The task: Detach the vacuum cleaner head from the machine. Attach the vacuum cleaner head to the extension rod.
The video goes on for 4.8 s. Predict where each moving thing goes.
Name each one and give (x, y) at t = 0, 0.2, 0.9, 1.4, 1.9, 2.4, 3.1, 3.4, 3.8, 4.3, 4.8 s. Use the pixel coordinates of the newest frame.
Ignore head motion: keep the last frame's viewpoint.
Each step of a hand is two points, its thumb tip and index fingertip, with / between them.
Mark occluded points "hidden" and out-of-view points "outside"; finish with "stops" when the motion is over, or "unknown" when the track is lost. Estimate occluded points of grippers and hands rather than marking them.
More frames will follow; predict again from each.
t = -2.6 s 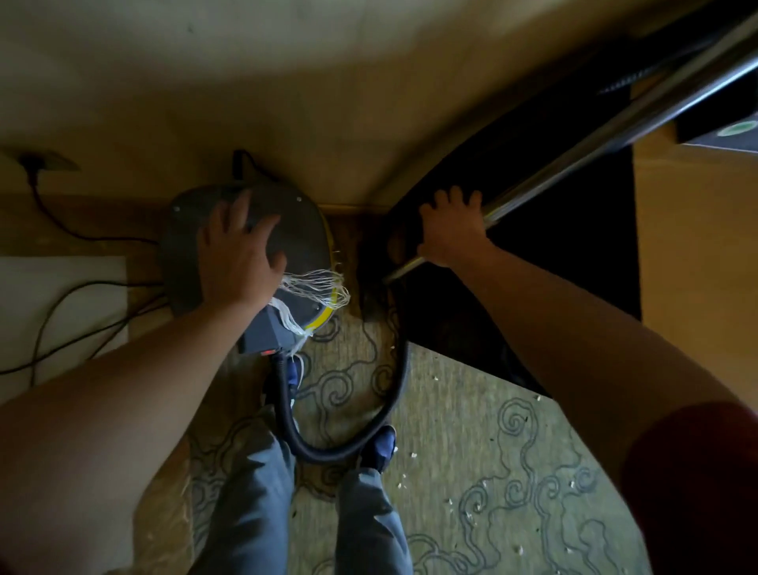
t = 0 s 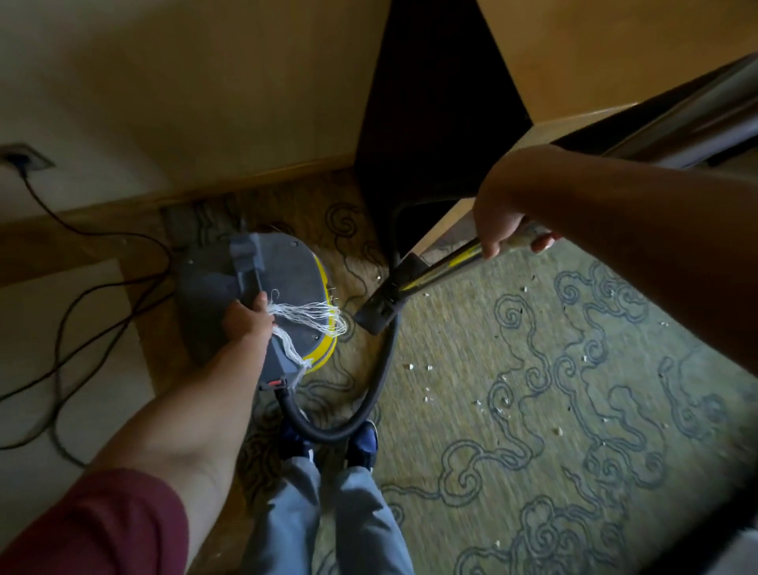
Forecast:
grey and yellow vacuum cleaner canister: (255, 305) (257, 330) (263, 372) (275, 366) stops
metal vacuum wand with black floor head and hose: (509, 237) (533, 274) (523, 387) (481, 427) (479, 429) (479, 428) (480, 432) (522, 452) (678, 527) outside outside
left hand: (262, 290)/(250, 307) (264, 318)/(252, 334) (263, 388)/(249, 378) (305, 454)/(302, 404) (300, 424)/(303, 395) (301, 416)/(303, 394) (302, 424)/(302, 395) (348, 451)/(336, 421) (565, 483)/(570, 526) outside unknown
right hand: (495, 254)/(504, 226) (527, 298)/(544, 271) (525, 413)/(545, 405) (476, 440)/(484, 442) (470, 436)/(479, 442) (467, 434)/(478, 440) (474, 438)/(483, 445) (514, 462)/(522, 467) (711, 568)/(698, 547) outside unknown

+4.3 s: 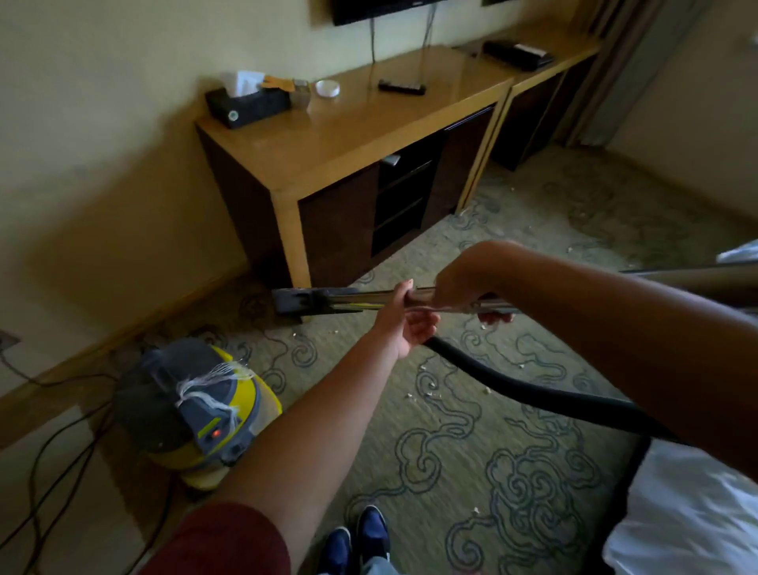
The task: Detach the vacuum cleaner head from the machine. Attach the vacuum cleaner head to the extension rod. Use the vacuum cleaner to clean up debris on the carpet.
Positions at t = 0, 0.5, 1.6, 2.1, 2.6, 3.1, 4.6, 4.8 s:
metal vacuum wand with black floor head and hose: (450, 300) (710, 285) (673, 401) (551, 305) (538, 266) (545, 272) outside outside
left hand: (413, 280)/(422, 299) (652, 261)/(657, 289) (632, 374)/(630, 391) (525, 296)/(528, 294) (522, 261)/(518, 255) (532, 261)/(528, 262) outside outside
right hand: (437, 298)/(469, 302) (702, 295)/outside (678, 403)/(712, 428) (548, 295)/(560, 311) (531, 255)/(543, 271) (532, 255)/(549, 275) outside outside

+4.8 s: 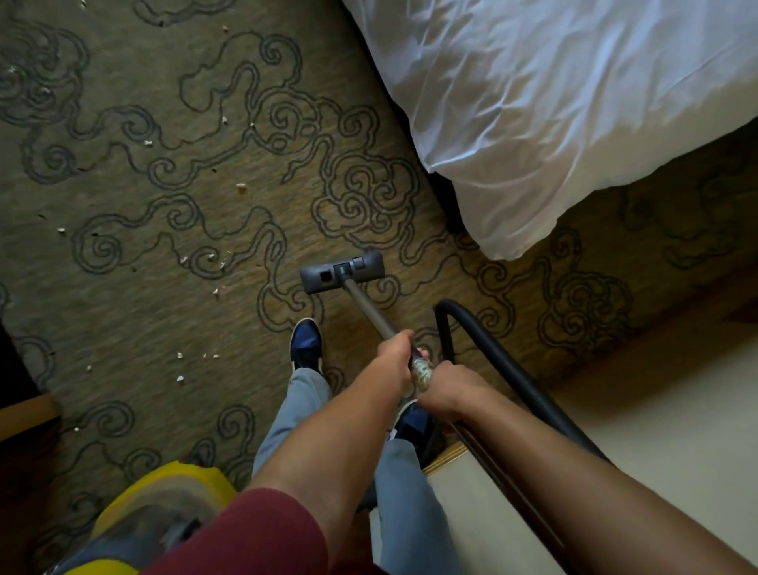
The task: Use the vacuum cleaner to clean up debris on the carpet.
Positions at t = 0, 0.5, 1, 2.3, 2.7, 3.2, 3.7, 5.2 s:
metal vacuum wand with black floor head and hose: (417, 365) (413, 362) (401, 357) (326, 277) (361, 295) (350, 255) (229, 97) outside
left hand: (416, 335)/(415, 343) (411, 332)/(411, 341) (397, 329)/(395, 336) (325, 245)/(327, 258) (368, 264)/(370, 275) (338, 219)/(336, 220) (233, 75)/(235, 78) outside
right hand: (429, 401)/(438, 391) (425, 389)/(435, 369) (409, 376)/(418, 361) (360, 364)/(363, 338) (390, 353)/(383, 301) (354, 282)/(354, 261) (208, 96)/(212, 64) outside

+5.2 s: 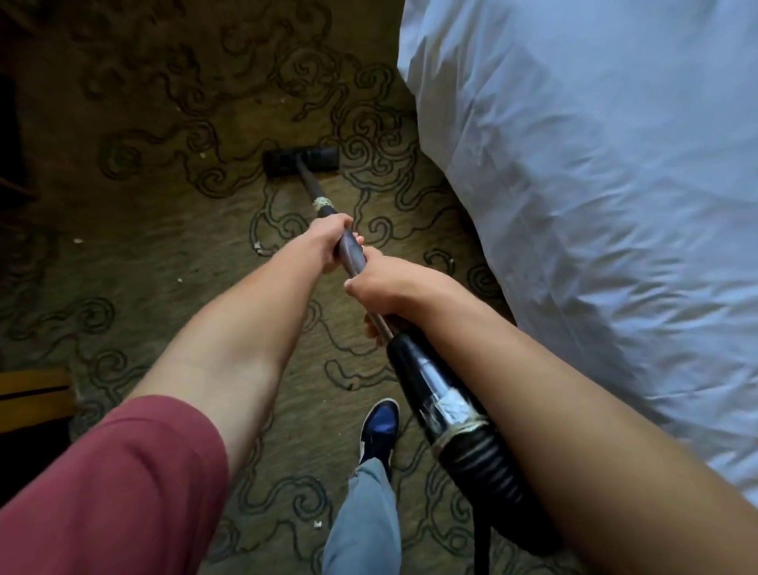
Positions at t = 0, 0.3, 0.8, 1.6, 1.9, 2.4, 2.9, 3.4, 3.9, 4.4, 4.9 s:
metal vacuum wand with black floor head and hose: (353, 258) (352, 227) (443, 314) outside outside outside (588, 462) (601, 522) outside outside outside
left hand: (354, 227)/(352, 231) (352, 195)/(349, 201) (438, 274)/(440, 285) outside outside (632, 568)/(614, 556) (561, 398)/(546, 393) (575, 443)/(572, 450) outside outside outside
right hand: (359, 286)/(363, 265) (357, 242)/(364, 224) (469, 359)/(466, 316) outside outside outside (650, 569)/(624, 490) outside/(643, 546) outside outside outside

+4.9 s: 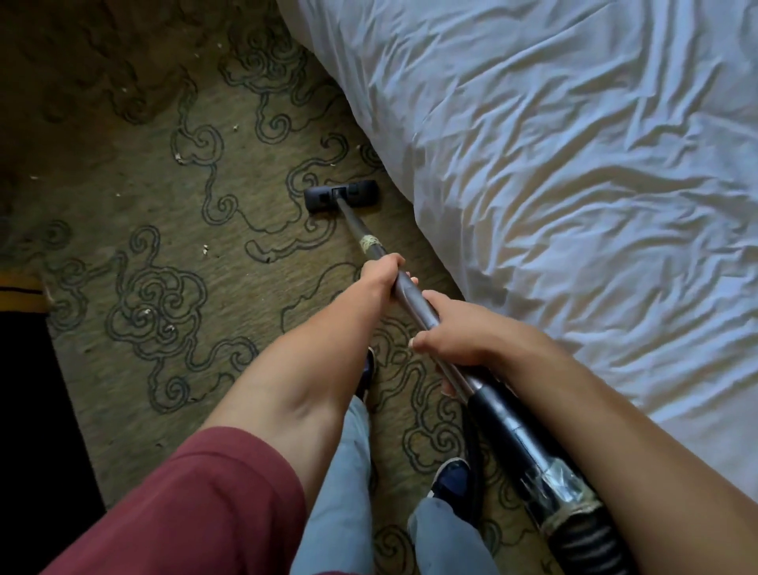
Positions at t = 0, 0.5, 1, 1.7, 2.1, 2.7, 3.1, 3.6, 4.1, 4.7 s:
metal vacuum wand with black floor head and hose: (417, 306) (359, 176) (362, 206) (412, 367) (360, 299) (241, 137) (207, 44) outside outside outside
left hand: (405, 265)/(402, 267) (356, 154)/(353, 158) (358, 179)/(360, 187) (397, 322)/(395, 321) (352, 266)/(352, 267) (248, 125)/(250, 130) (217, 44)/(216, 49) outside outside outside
right hand: (412, 343)/(416, 305) (339, 188)/(351, 167) (343, 225)/(351, 192) (416, 438)/(411, 373) (347, 343)/(351, 300) (184, 124)/(218, 113) (159, 18)/(183, 18) outside outside outside

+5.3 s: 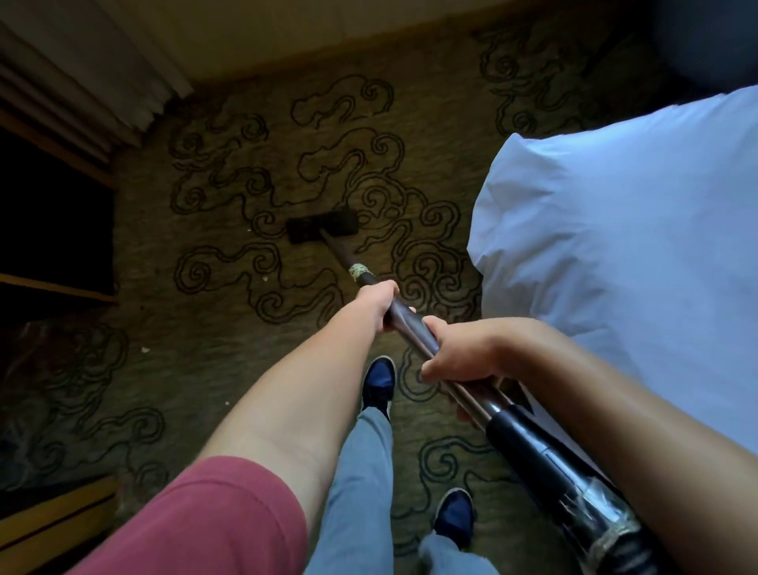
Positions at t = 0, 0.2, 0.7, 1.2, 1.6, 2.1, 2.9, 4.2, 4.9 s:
metal vacuum wand with black floor head and hose: (415, 332) (440, 384) (440, 345) (341, 208) (319, 213) (273, 278) (394, 503) (73, 409) (132, 452)
left hand: (398, 295)/(398, 297) (421, 343)/(420, 343) (413, 295)/(405, 291) (340, 178)/(340, 189) (324, 181)/(321, 192) (274, 245)/(272, 255) (366, 443)/(372, 443) (64, 369)/(82, 377) (144, 406)/(152, 419)
right hand: (426, 374)/(417, 321) (467, 447)/(449, 376) (464, 424)/(454, 381) (331, 226)/(331, 191) (307, 222)/(317, 181) (256, 298)/(264, 247) outside/(384, 505) (33, 445)/(34, 388) (88, 499)/(84, 433)

